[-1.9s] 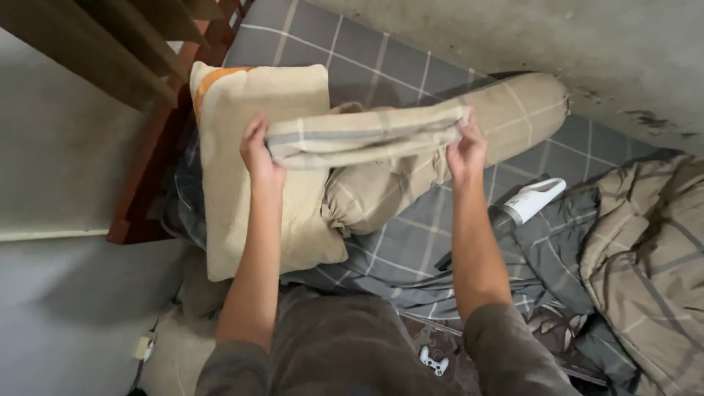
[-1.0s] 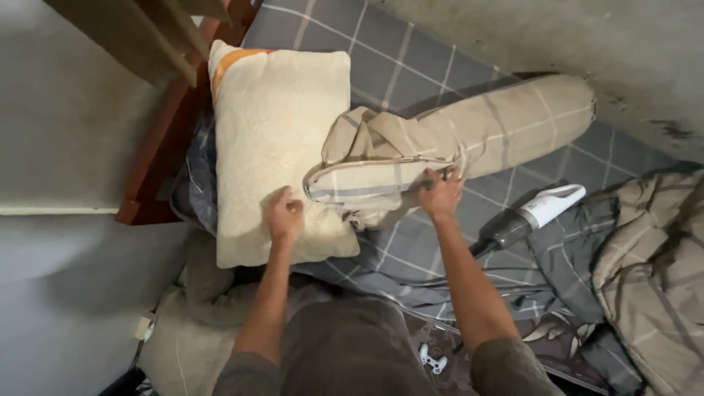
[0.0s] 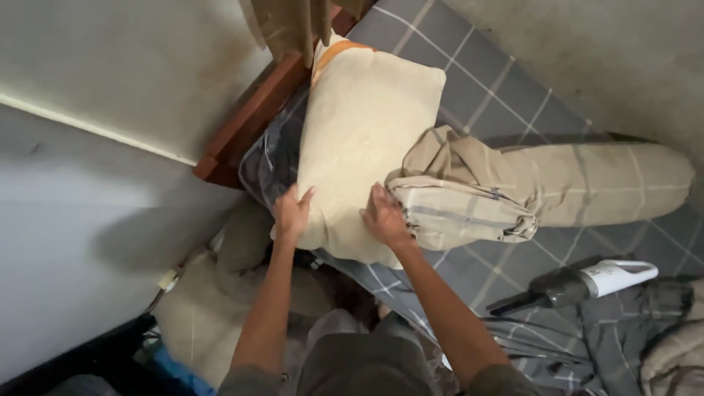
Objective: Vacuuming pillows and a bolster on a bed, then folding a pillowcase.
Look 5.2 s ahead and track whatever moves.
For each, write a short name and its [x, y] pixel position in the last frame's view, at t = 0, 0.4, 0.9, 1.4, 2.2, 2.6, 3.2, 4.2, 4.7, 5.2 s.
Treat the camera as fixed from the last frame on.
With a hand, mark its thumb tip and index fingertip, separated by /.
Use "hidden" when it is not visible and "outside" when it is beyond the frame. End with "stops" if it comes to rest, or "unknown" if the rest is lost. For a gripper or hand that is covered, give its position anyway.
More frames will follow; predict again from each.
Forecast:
cream pillow with orange stripe: [357, 152] [351, 167] [345, 192] [365, 215] [505, 284] [527, 303] [504, 272] [478, 272] [479, 282] [477, 297]
left hand: [315, 189]/[303, 183] [314, 174]/[310, 165] [302, 221]/[283, 205] [323, 243]/[328, 243] [465, 347]/[458, 303] [482, 367]/[472, 323] [453, 293]/[424, 263] [458, 222]/[434, 196] [457, 201]/[442, 209] [418, 196]/[412, 164]
right hand: [362, 212]/[374, 184] [393, 187]/[399, 190] [398, 194]/[385, 194] [435, 219]/[430, 211] [574, 320]/[555, 299] [590, 357]/[573, 335] [569, 312]/[570, 298] [558, 230]/[581, 227] [552, 243]/[572, 227] [565, 288]/[575, 268]

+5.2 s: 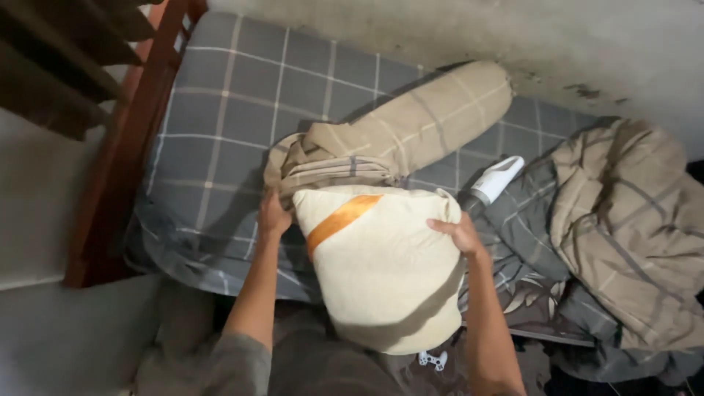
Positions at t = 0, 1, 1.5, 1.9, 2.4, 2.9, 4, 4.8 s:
cream pillow with orange stripe: [385, 264] [367, 258] [371, 263] [358, 266] [367, 254] [358, 266] stops
beige plaid pillowcase: [324, 163] [322, 160] [313, 174] [305, 177] [319, 174] [299, 190] [303, 189] [305, 194]
left hand: [294, 205]/[273, 180] [313, 185]/[312, 180] [293, 232]/[287, 227] [308, 221]/[302, 197] [315, 212]/[299, 192] [334, 194]/[334, 188] [330, 170]/[331, 171] [349, 206]/[352, 190]
right hand: [431, 220]/[435, 198] [407, 207]/[416, 199] [419, 213]/[439, 195] [400, 218]/[409, 202] [411, 214]/[407, 207] [376, 222]/[380, 210] [366, 225]/[385, 207] [352, 220]/[353, 218]

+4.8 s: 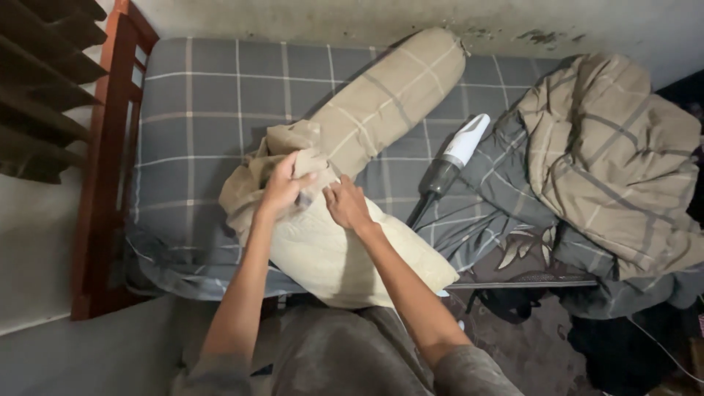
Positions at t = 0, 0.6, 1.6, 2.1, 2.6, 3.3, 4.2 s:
cream pillow with orange stripe: [336, 236] [340, 232] [335, 223] [331, 215] [333, 205] [329, 216] [321, 223]
beige plaid pillowcase: [275, 174] [279, 175] [297, 176] [300, 169] [314, 143] [317, 159] [316, 182]
left hand: [317, 175]/[317, 160] [318, 190]/[314, 175] [271, 241]/[253, 229] [278, 221]/[252, 215] [260, 189]/[246, 174] [252, 181]/[252, 186] [197, 151]/[227, 149]
right hand: [325, 191]/[328, 191] [342, 170]/[359, 150] [383, 170]/[376, 160] [357, 180]/[355, 155] [394, 139]/[393, 138] [411, 176]/[399, 175] [418, 120]/[395, 126]

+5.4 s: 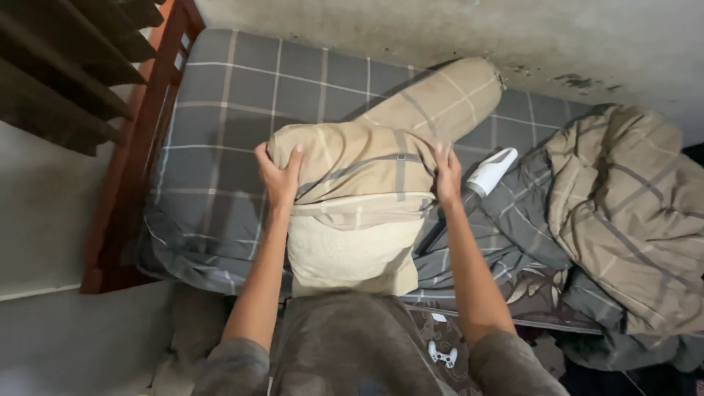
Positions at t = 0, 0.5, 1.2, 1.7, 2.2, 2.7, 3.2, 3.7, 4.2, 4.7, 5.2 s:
cream pillow with orange stripe: [354, 215] [351, 209] [354, 218] [356, 222] [352, 221] [349, 229] [354, 221] [362, 222] [361, 207] [360, 216] [356, 215]
beige plaid pillowcase: [354, 168] [352, 158] [352, 168] [358, 177] [357, 178] [352, 186] [359, 173] [361, 175] [361, 156] [359, 168] [353, 162]
left hand: [302, 148]/[271, 140] [283, 167]/[279, 161] [279, 175]/[276, 178] [276, 179]/[273, 183] [275, 187]/[277, 188] [268, 194]/[268, 195] [289, 183]/[282, 163] [286, 195]/[286, 190] [291, 160]/[295, 152] [292, 187]/[299, 174] [306, 166]/[313, 159]
right hand: [437, 147]/[433, 143] [434, 158]/[421, 154] [432, 179]/[438, 186] [441, 198]/[445, 202] [439, 204]/[441, 204] [442, 201]/[439, 205] [436, 195]/[436, 194] [451, 175]/[456, 176] [443, 162]/[442, 160] [431, 190]/[428, 176] [415, 185]/[414, 177]

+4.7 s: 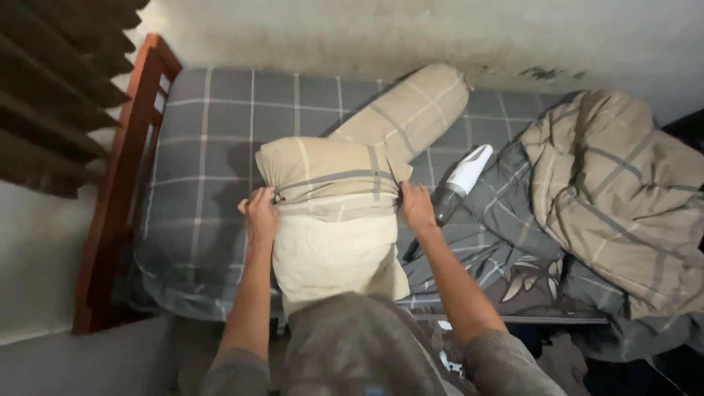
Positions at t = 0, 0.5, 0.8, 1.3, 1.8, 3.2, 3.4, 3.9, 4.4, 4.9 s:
cream pillow with orange stripe: [336, 223] [332, 222] [332, 217] [332, 214] [330, 208] [337, 209] [334, 203] [335, 204] [332, 211] [334, 213]
beige plaid pillowcase: [332, 176] [325, 170] [328, 165] [326, 167] [315, 156] [337, 165] [333, 159] [335, 153] [324, 161] [330, 162]
left hand: [267, 199]/[273, 185] [280, 177]/[287, 170] [273, 176]/[280, 162] [279, 192]/[286, 183] [305, 168]/[299, 150] [352, 205]/[349, 208] [351, 193]/[347, 195] [287, 172]/[290, 166] [299, 197]/[297, 195] [302, 192]/[302, 186]
right hand: [406, 193]/[401, 179] [387, 189]/[385, 180] [395, 178]/[392, 173] [381, 180]/[384, 170] [381, 170]/[384, 169] [374, 182]/[379, 192] [372, 181]/[385, 172] [372, 172]/[371, 172] [356, 155]/[353, 157] [330, 173]/[332, 173]

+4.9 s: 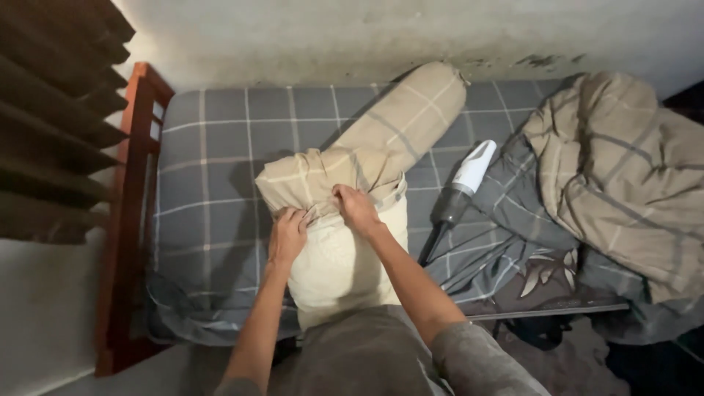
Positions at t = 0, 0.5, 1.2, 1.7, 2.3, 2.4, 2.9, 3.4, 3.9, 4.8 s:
cream pillow with orange stripe: [341, 236] [343, 244] [339, 236] [335, 237] [333, 239] [332, 238] [338, 231] [333, 233] [323, 222] [316, 248]
beige plaid pillowcase: [330, 185] [337, 193] [327, 189] [327, 187] [315, 198] [314, 197] [316, 180] [314, 184] [297, 155] [271, 185]
left hand: [305, 219]/[305, 213] [321, 216]/[322, 204] [291, 216]/[287, 212] [269, 204]/[263, 197] [272, 252]/[271, 250] [271, 250]/[270, 249] [290, 189]/[282, 182] [346, 216]/[351, 199] [315, 192]/[305, 164] [295, 226]/[285, 217]
right hand: [331, 197]/[334, 196] [337, 208]/[337, 215] [338, 197]/[340, 211] [350, 195]/[352, 209] [345, 192]/[346, 201] [353, 181]/[357, 174] [378, 182]/[389, 170] [382, 207]/[379, 190] [341, 176]/[369, 144] [305, 214]/[313, 198]

